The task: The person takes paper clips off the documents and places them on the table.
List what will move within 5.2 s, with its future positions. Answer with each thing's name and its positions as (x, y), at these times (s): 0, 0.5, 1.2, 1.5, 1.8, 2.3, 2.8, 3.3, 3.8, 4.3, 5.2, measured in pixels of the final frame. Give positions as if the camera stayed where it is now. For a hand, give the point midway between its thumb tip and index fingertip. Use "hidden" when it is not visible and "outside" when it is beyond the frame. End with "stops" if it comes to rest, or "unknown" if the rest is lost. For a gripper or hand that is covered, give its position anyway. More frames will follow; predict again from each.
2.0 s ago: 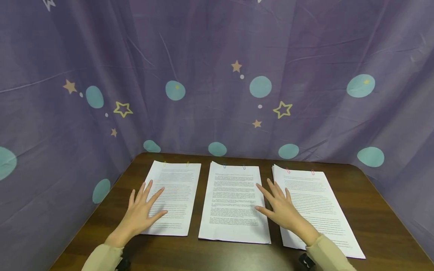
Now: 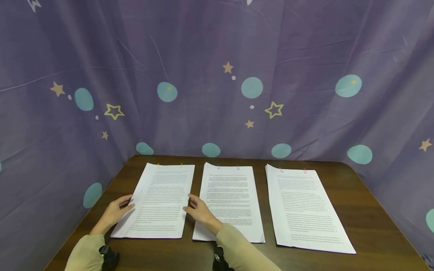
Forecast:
stack of printed white papers: (159, 198) (159, 198) (157, 201) (155, 197) (155, 196) (169, 191) (193, 188) (214, 186) (235, 188) (244, 195) (247, 198)
yellow paper clip: (182, 166) (182, 166) (178, 166) (175, 158) (172, 152) (183, 143) (202, 136) (222, 133) (244, 136) (253, 143) (259, 145)
yellow paper clip: (158, 166) (158, 166) (153, 166) (147, 157) (142, 153) (151, 146) (170, 141) (189, 138) (210, 140) (220, 146) (225, 150)
left hand: (128, 201) (126, 201) (122, 204) (120, 206) (124, 206) (136, 199) (157, 195) (177, 192) (196, 193) (206, 197) (208, 199)
right hand: (181, 201) (179, 204) (179, 205) (180, 204) (181, 199) (198, 191) (222, 186) (243, 186) (264, 191) (275, 198) (279, 167)

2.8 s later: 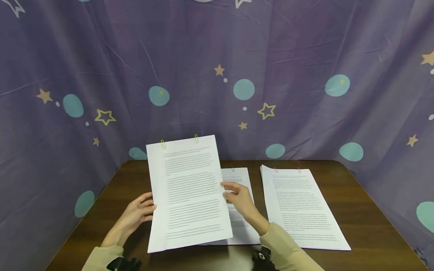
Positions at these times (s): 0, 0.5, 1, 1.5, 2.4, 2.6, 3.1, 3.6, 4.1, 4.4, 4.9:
stack of printed white papers: (188, 192) (209, 189) (230, 190) (240, 197) (243, 199) (242, 199) (244, 200) (244, 201) (245, 202) (243, 201) (239, 200)
yellow paper clip: (196, 139) (216, 135) (238, 137) (247, 144) (253, 146) (253, 145) (256, 147) (257, 148) (261, 148) (268, 146) (287, 152)
yellow paper clip: (163, 145) (182, 141) (204, 142) (214, 148) (219, 152) (219, 152) (221, 153) (222, 154) (224, 156) (222, 154) (215, 154)
left hand: (152, 200) (172, 197) (191, 197) (201, 200) (204, 202) (204, 202) (204, 203) (205, 203) (206, 203) (204, 203) (201, 204)
right hand: (218, 189) (239, 188) (260, 192) (270, 199) (273, 167) (268, 156) (256, 144) (252, 144) (256, 143) (264, 141) (283, 146)

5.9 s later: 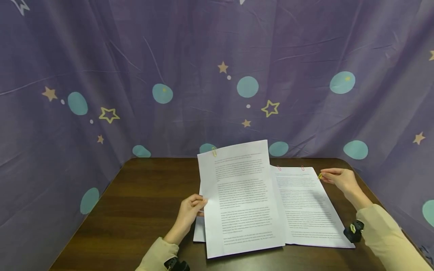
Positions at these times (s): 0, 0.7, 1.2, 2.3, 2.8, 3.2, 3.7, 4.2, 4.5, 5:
yellow paper clip: (320, 177) (336, 188) (337, 196) (336, 201) stops
right hand: (317, 172) (328, 187) (336, 194) (337, 192) (320, 175) (304, 167) (280, 160) (255, 154) (242, 153) (228, 152)

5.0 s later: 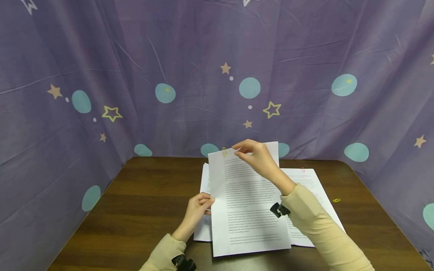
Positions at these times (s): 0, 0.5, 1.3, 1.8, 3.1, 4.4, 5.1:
stack of printed white papers: (248, 196) (248, 197) (250, 199) (247, 196) (240, 195) stops
yellow paper clip: (224, 152) (227, 153) (230, 158) (235, 152) (268, 162) (310, 182) (328, 192)
right hand: (230, 151) (224, 151) (225, 155) (230, 150) (266, 158) (309, 180) (325, 188)

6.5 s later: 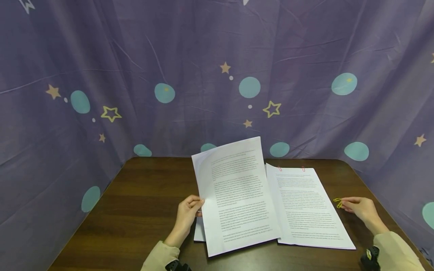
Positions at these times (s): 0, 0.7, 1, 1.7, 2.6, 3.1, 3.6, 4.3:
stack of printed white papers: (235, 194) (235, 194) (235, 195) (235, 195) (235, 194) (236, 194) (224, 194) (202, 195)
left hand: (200, 200) (199, 201) (199, 201) (200, 200) (199, 200) (198, 201) (187, 200) (165, 200)
right hand: (339, 203) (340, 205) (337, 202) (312, 190) (273, 188) (264, 189) (253, 190) (231, 192)

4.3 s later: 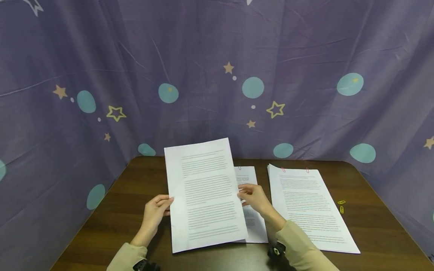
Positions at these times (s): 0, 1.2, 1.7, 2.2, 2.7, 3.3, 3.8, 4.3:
stack of printed white papers: (204, 194) (176, 199) (171, 200) (170, 199) (168, 200) (166, 203) stops
left hand: (168, 198) (141, 200) (137, 200) (135, 199) (134, 199) (133, 197) (154, 191) (175, 189)
right hand: (233, 191) (202, 201) (197, 203) (193, 203) (192, 203) (191, 207) (204, 204) (224, 197)

